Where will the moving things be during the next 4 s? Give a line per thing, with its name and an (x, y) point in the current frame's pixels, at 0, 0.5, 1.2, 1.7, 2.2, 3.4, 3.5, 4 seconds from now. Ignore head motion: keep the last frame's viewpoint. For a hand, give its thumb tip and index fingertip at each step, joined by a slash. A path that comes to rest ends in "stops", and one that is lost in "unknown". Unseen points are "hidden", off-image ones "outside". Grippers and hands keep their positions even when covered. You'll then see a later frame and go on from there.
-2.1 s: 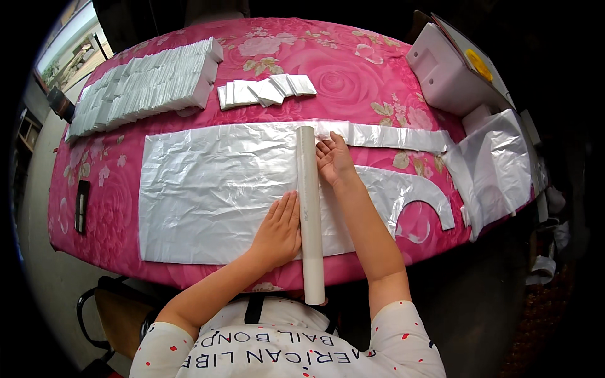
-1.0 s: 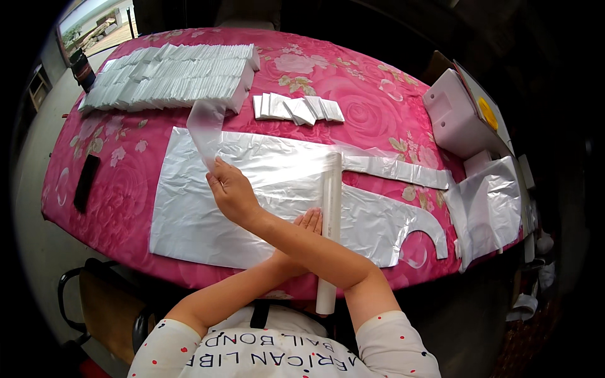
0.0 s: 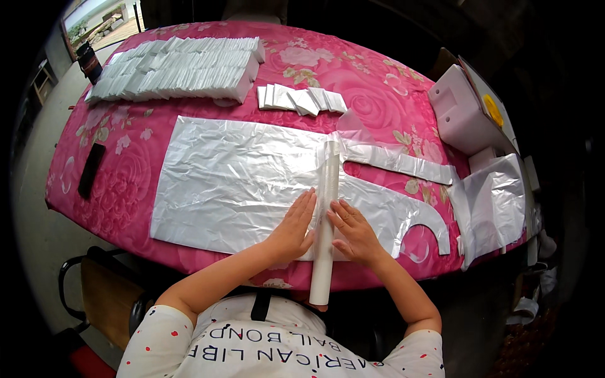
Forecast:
white plastic tube: (326, 220) (241, 195) (181, 195) (195, 197) (238, 204) (233, 261) (233, 263) (227, 291)
thin translucent plastic apron: (260, 186) (227, 177) (192, 167) (198, 178) (248, 188) (246, 241) (246, 243) (343, 202)
left hand: (309, 228)/(312, 195) (169, 213)/(168, 187) (179, 268)/(148, 236) (177, 285)/(208, 269) (223, 298)/(225, 271) (205, 291)/(232, 303) (208, 294)/(232, 302) (204, 319)/(217, 314)
right hand: (329, 241)/(328, 212) (219, 272)/(198, 244) (165, 183)/(163, 163) (190, 160)/(199, 153) (238, 165)/(250, 159) (278, 192)/(279, 198) (278, 198)/(283, 204) (391, 168)/(390, 170)

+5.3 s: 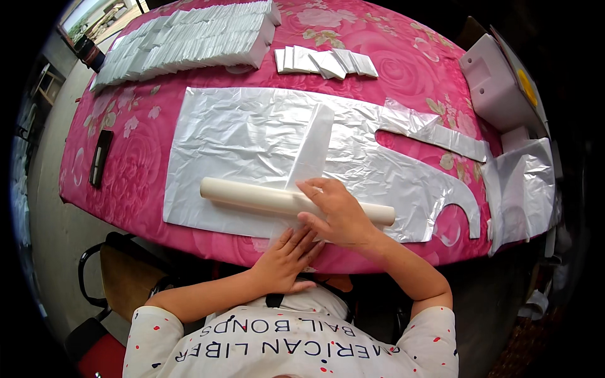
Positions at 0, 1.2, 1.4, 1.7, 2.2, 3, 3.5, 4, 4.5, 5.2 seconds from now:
white plastic tube: (295, 203) (336, 181) (328, 190) (319, 188) (328, 123) stops
thin translucent plastic apron: (306, 170) (307, 193) (307, 193) (307, 193) (306, 188) (305, 204) (312, 177) (309, 174) (310, 179) (305, 172)
left hand: (315, 283)/(317, 242) (223, 285)/(228, 278) (254, 276)/(266, 256) (293, 270)/(320, 239) (293, 263)/(317, 245) (282, 245)/(301, 216) (295, 196)/(293, 176) (308, 215)/(308, 177) (296, 216)/(310, 192) (294, 177)/(279, 152)
right hand: (311, 204)/(308, 176) (361, 198)/(357, 173) (354, 208)/(347, 185) (339, 199)/(329, 177) (344, 134)/(333, 113) (318, 225)/(303, 211) (321, 196)/(320, 197) (319, 197)/(324, 174) (329, 194)/(315, 185) (320, 175)/(322, 186)

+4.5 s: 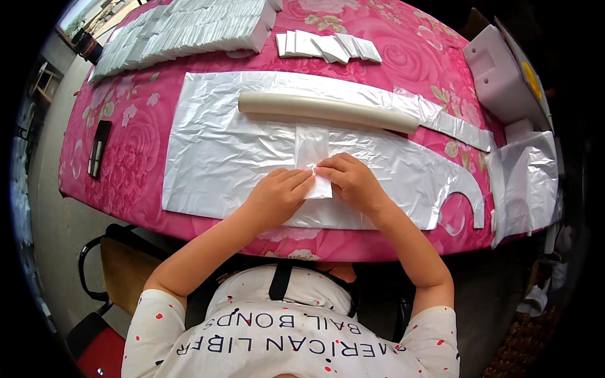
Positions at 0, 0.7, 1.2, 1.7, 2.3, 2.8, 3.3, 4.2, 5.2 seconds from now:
white plastic tube: (330, 110) (330, 110) (330, 110) (330, 110) (330, 110) (330, 110) (330, 110) (335, 173) (355, 176)
thin translucent plastic apron: (312, 163) (308, 157) (319, 163) (318, 161) (275, 206) (273, 216) (375, 58) (373, 49) (373, 49)
thin translucent plastic apron: (285, 148) (285, 148) (285, 148) (285, 148) (285, 148) (285, 148) (285, 148) (285, 148) (400, 173)
left hand: (298, 202)/(312, 177) (295, 162)/(280, 137) (333, 179)/(317, 135) (333, 185)/(312, 130) (244, 252)/(254, 252) (246, 254)/(245, 237) (249, 254)/(252, 236) (328, 220)/(322, 168) (379, 209)/(377, 181)
right hand: (332, 180)/(317, 170) (322, 161)/(324, 171) (324, 156)/(326, 168) (334, 175)/(343, 168) (245, 215)/(250, 179) (283, 203)/(286, 196) (379, 58)/(387, 57) (360, 214)/(362, 187) (400, 209)/(405, 205)

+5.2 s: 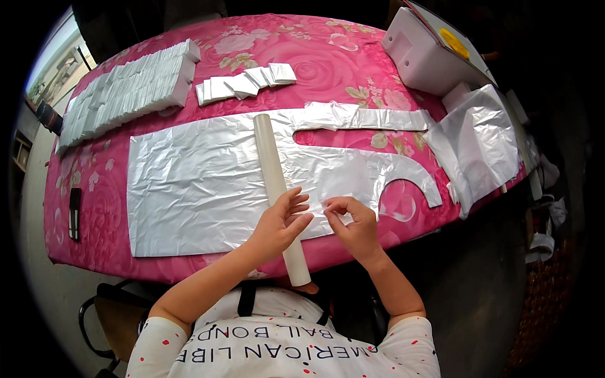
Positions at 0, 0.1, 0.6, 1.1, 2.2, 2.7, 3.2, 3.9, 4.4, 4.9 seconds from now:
white plastic tube: (277, 194) (277, 194) (281, 196) (297, 197) (292, 201) (292, 201) (292, 201) (292, 201) (292, 201) (266, 203)
thin translucent plastic apron: (293, 180) (295, 179) (236, 187) (227, 185) (231, 182) (234, 185) (221, 183) (215, 178) (225, 182) (218, 187)
left hand: (308, 217)/(304, 192) (298, 212)/(299, 204) (171, 217)/(173, 218) (206, 200)/(206, 177) (282, 207)/(280, 177) unknown
right hand: (331, 212)/(334, 207) (291, 244)/(291, 235) (287, 271)/(306, 264) (302, 272)/(314, 267) (325, 110)/(323, 104) (425, 102)/(420, 93) (402, 74)/(391, 60) (164, 253)/(151, 229) (311, 209)/(307, 187) (260, 219)/(250, 191)

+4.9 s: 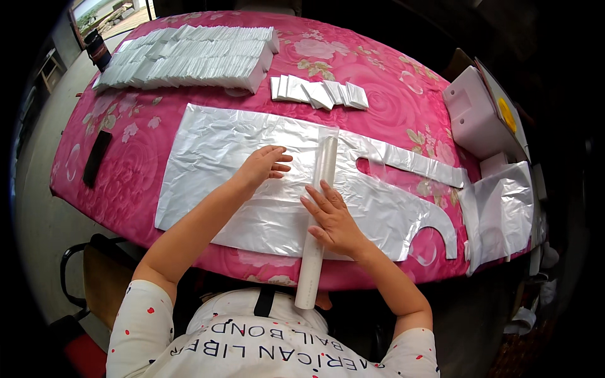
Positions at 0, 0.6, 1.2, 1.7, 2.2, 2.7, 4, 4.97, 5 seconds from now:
white plastic tube: (318, 218) (216, 192) (181, 194) (232, 202) (264, 216) (273, 219) (241, 264) (270, 245) (270, 239)
thin translucent plastic apron: (269, 187) (206, 174) (187, 169) (243, 181) (277, 195) (288, 195) (258, 242) (307, 198) (302, 200)
left hand: (280, 149)/(286, 151) (155, 244)/(165, 235) (191, 277)/(191, 254) (211, 294)/(235, 281) (223, 298)/(250, 290) (240, 301)/(260, 281) (217, 294)/(229, 297) (248, 259)/(251, 234) (253, 251)/(257, 227)
right hand: (305, 231)/(300, 200) (235, 207)/(223, 180) (181, 168)/(202, 143) (239, 165)/(240, 156) (281, 173)/(277, 162) (284, 180)/(289, 171) (298, 199)/(300, 201) (351, 160)/(351, 161) (347, 159)/(347, 160)

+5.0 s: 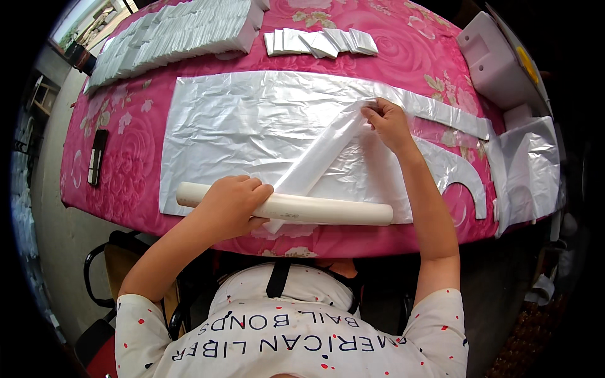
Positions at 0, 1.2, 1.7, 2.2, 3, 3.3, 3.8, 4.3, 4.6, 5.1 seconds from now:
white plastic tube: (285, 207) (399, 136) (318, 192) (321, 112) stops
thin translucent plastic apron: (319, 159) (314, 167) (306, 174) (303, 179) (302, 196) (306, 164) (306, 161) (306, 164) (307, 172) (304, 190)
left hand: (267, 222)/(269, 194) (316, 271)/(322, 227) (303, 256)/(320, 233) (298, 257)/(316, 238) (291, 237)/(298, 199) (290, 199)/(286, 168) (309, 216)/(302, 174) (296, 195)/(303, 166) (294, 208)/(306, 188) (284, 219)/(299, 196)
right hand: (365, 110)/(364, 111) (400, 152)/(406, 133) (339, 201)/(329, 179) (338, 139)/(325, 116) (321, 214)/(306, 201) (316, 185)/(317, 186) (313, 184)/(320, 180) (321, 180)/(309, 159) (325, 185)/(310, 177) (324, 204)/(311, 195)

